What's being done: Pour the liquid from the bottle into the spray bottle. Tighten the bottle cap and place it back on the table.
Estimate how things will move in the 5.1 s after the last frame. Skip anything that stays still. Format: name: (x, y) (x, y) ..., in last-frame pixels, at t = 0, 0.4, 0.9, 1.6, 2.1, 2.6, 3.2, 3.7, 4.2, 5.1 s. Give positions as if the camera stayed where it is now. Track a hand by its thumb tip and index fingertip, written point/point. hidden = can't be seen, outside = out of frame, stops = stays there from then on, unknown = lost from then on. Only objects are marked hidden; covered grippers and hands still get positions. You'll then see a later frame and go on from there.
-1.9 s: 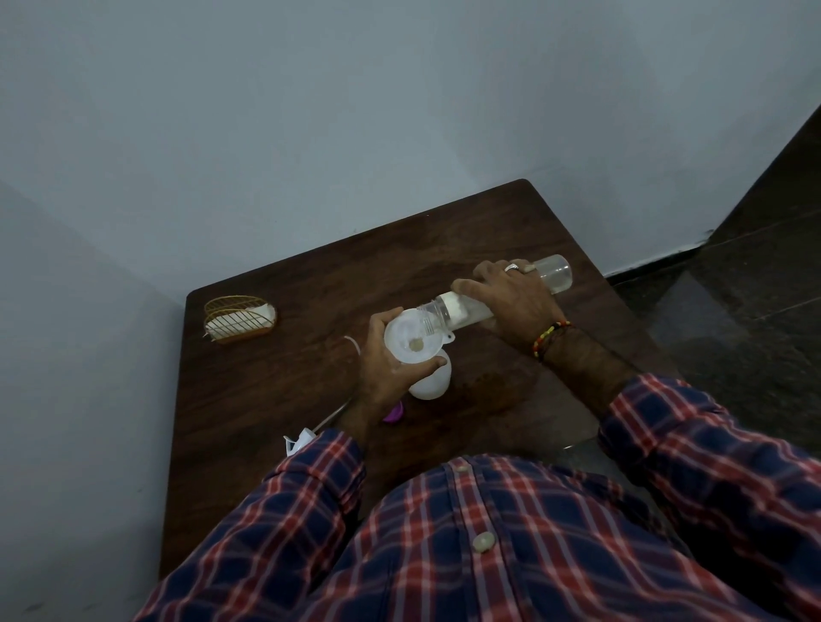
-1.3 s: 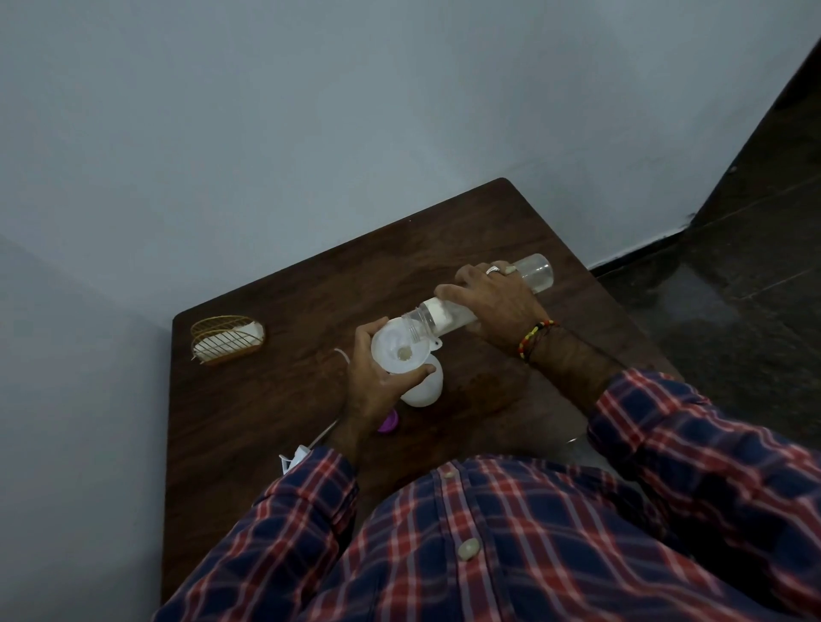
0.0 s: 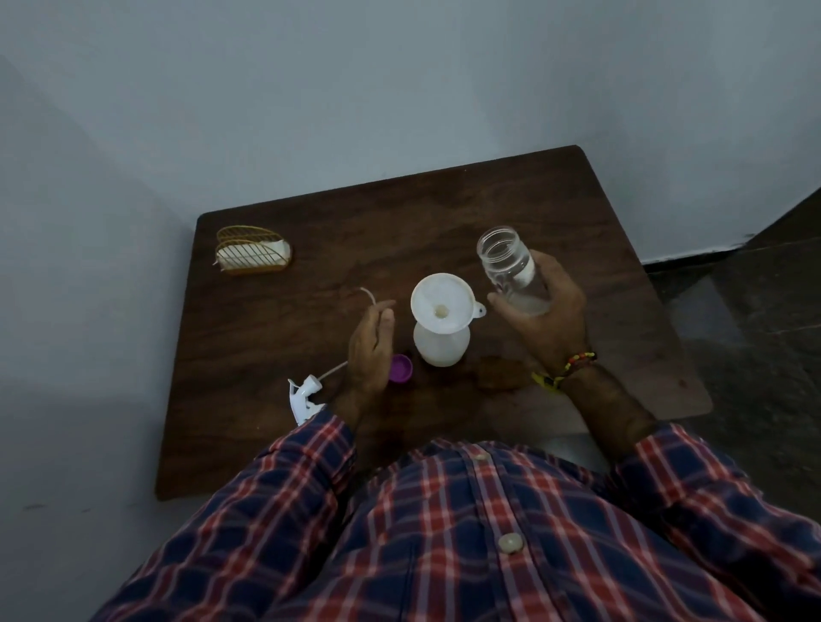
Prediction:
tall clear bottle: (522, 285) (523, 294) (523, 274) (492, 195) (508, 179) (502, 209) (512, 205) (503, 232) (510, 200) (471, 196)
purple bottle cap: (399, 368) (403, 369) (387, 355) (396, 125) (447, 99) (464, 117) (468, 113) (467, 92) (487, 40) (435, 59)
left hand: (393, 313)/(392, 301) (417, 393)/(406, 348) (400, 367)/(386, 336) (383, 122)/(383, 124) (463, 116)/(437, 85) (451, 134)/(456, 99) (467, 100)/(449, 116) (468, 90)/(475, 59) (459, 25)/(465, 26) (391, 48)/(410, 66)
right hand: (493, 295)/(517, 257) (491, 301)/(520, 266) (490, 274)/(522, 242) (456, 211)/(498, 160) (473, 178)/(518, 126) (453, 213)/(493, 160) (468, 207)/(522, 162) (469, 200)/(482, 167) (480, 155)/(477, 134) (434, 155)/(440, 124)

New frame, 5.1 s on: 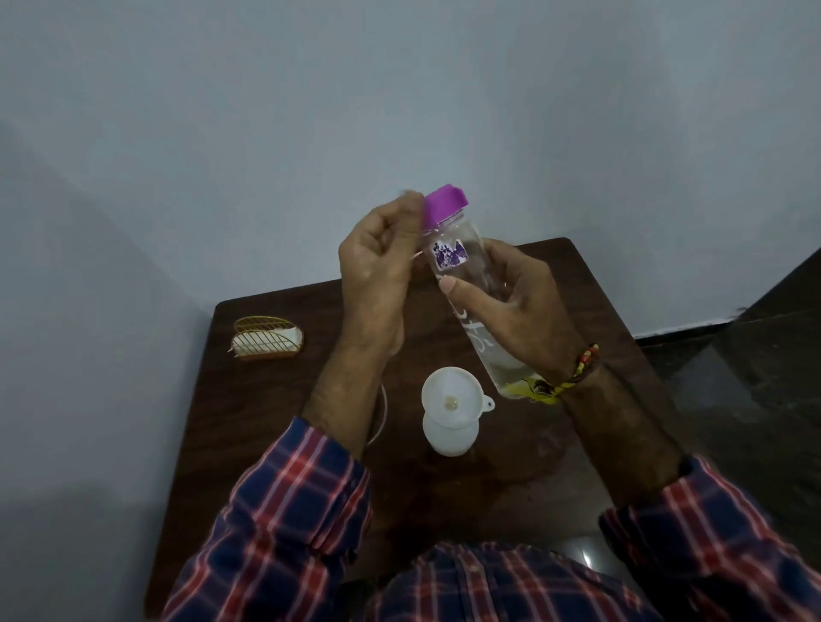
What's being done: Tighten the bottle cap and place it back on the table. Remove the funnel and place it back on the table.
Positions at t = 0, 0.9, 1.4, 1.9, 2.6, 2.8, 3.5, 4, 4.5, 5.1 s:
tall clear bottle: (477, 308) (331, 282) (320, 285) (303, 282) (307, 273) stops
purple bottle cap: (443, 204) (287, 214) (311, 245) (300, 249) (289, 239) stops
left hand: (407, 201)/(421, 206) (278, 240)/(258, 222) (306, 419)/(269, 378) (309, 420)/(274, 375) (306, 419)/(273, 375) (307, 416)/(272, 374) (312, 426)/(307, 414) (399, 461)/(379, 417) (411, 505)/(392, 439) (413, 505)/(390, 434)
right hand: (444, 277)/(448, 249) (291, 272)/(307, 247) (300, 281)/(320, 266) (286, 280)/(306, 262) (295, 281)/(322, 256) (306, 292)/(327, 274) (274, 383)/(279, 367) (376, 360)/(377, 358) (434, 440)/(441, 356) (436, 422)/(442, 354)

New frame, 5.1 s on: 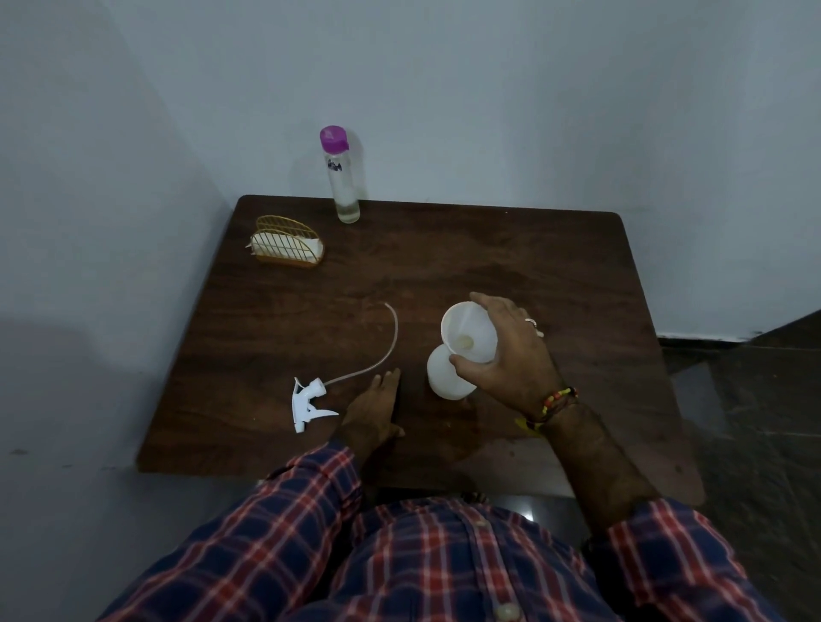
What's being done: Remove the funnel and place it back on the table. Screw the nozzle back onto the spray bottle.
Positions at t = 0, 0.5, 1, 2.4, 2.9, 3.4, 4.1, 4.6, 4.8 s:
white plastic funnel: (468, 332) (472, 328) (468, 262) (385, 214) (393, 213) (402, 211) stops
left hand: (402, 432)/(395, 364) (418, 409)/(407, 360) (377, 328)/(364, 293) (391, 361)/(349, 300) (393, 361)/(350, 300) (394, 360)/(349, 302) (278, 356)/(277, 339) (260, 416)/(257, 383) (257, 416)/(258, 382)
right hand: (452, 359)/(475, 296) (455, 355)/(486, 287) (447, 289)/(478, 222) (401, 238)/(376, 194) unknown

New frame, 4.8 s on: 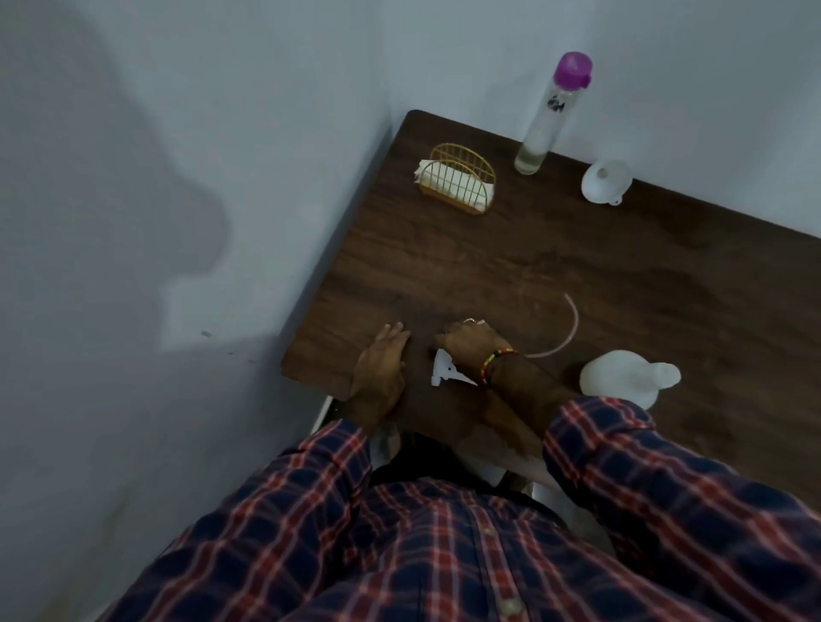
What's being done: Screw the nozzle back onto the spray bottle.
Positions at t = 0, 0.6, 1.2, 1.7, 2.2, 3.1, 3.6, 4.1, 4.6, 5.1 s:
white trigger spray nozzle with tube: (446, 367) (804, 175) outside outside outside (692, 376) (693, 379) (684, 371) (688, 372) (694, 380)
left hand: (398, 359)/(403, 324) (563, 360)/(565, 303) (649, 414)/(649, 335) (649, 416)/(649, 341) (643, 394)/(646, 359) (644, 393)/(642, 354) (665, 392)/(652, 363) (640, 390)/(665, 365) (632, 395)/(650, 361) (673, 397)/(674, 368)
right hand: (454, 349)/(441, 341) (773, 200)/(794, 179) outside outside outside (670, 382)/(695, 354) (651, 387)/(738, 355) (653, 377)/(673, 374) (664, 379)/(677, 375) (669, 377)/(682, 387)

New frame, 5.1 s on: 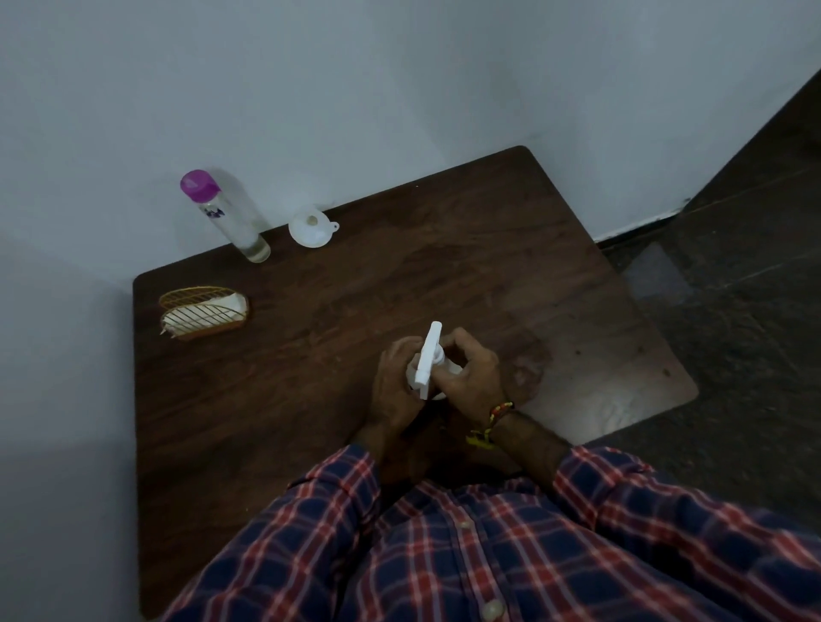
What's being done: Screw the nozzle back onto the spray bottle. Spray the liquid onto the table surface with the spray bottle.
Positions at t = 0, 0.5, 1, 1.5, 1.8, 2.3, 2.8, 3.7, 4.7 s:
translucent white spray bottle body: (432, 378) (437, 373) (446, 345) (438, 343) (431, 331) (431, 320) (427, 334) (453, 437) (448, 480)
white trigger spray nozzle with tube: (430, 355) (439, 339) (436, 289) (429, 255) (428, 241) (451, 255) (421, 240) (409, 356) (372, 423)
left hand: (443, 368)/(433, 343) (462, 393)/(439, 339) (462, 370)/(436, 311) (462, 366)/(423, 304) (468, 360)/(414, 291) (465, 356)/(414, 304) (469, 357)/(413, 303) (355, 466)/(301, 408) (351, 474)/(301, 406)
right hand: (425, 359)/(439, 359) (439, 352)/(437, 331) (441, 297)/(436, 281) (413, 301)/(431, 275) (429, 284)/(418, 267) (433, 287)/(434, 272) (419, 279)/(414, 264) (381, 363)/(396, 373) (350, 435)/(380, 444)

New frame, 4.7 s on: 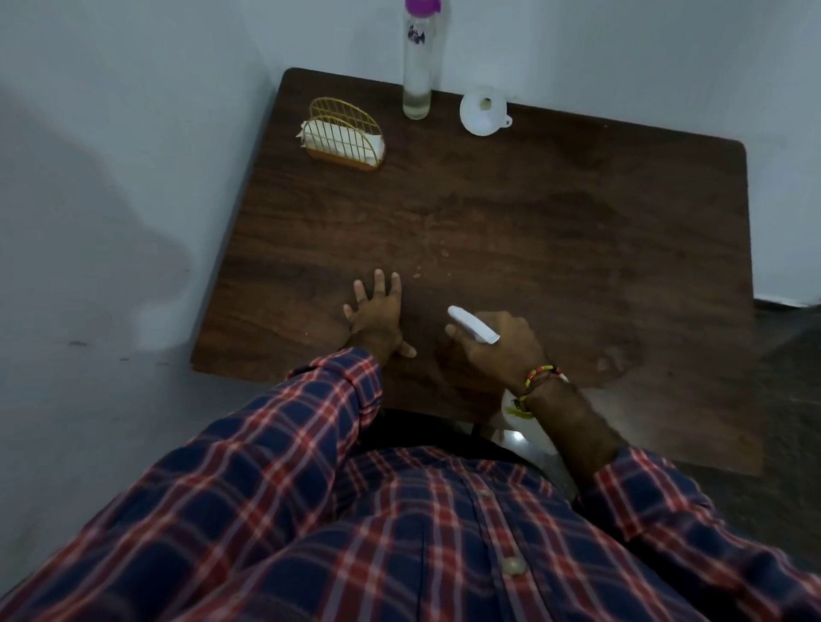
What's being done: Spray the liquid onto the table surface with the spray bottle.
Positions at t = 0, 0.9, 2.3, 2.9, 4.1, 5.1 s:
translucent white spray bottle body: (520, 410) (617, 376) (588, 440) (535, 365) (619, 326) (705, 142)
white trigger spray nozzle with tube: (473, 324) (612, 256) (501, 349) (516, 255) (671, 247) (750, 80)
left hand: (410, 357)/(392, 276) (472, 369)/(457, 288) (435, 330)/(414, 284) (419, 311)/(407, 266) (510, 311)/(485, 245) (569, 313)/(561, 233)
right hand: (449, 323)/(469, 346) (586, 246)/(597, 261) (484, 350)/(500, 367) (492, 251)/(501, 265) (638, 267)/(663, 256) (723, 115)/(741, 106)

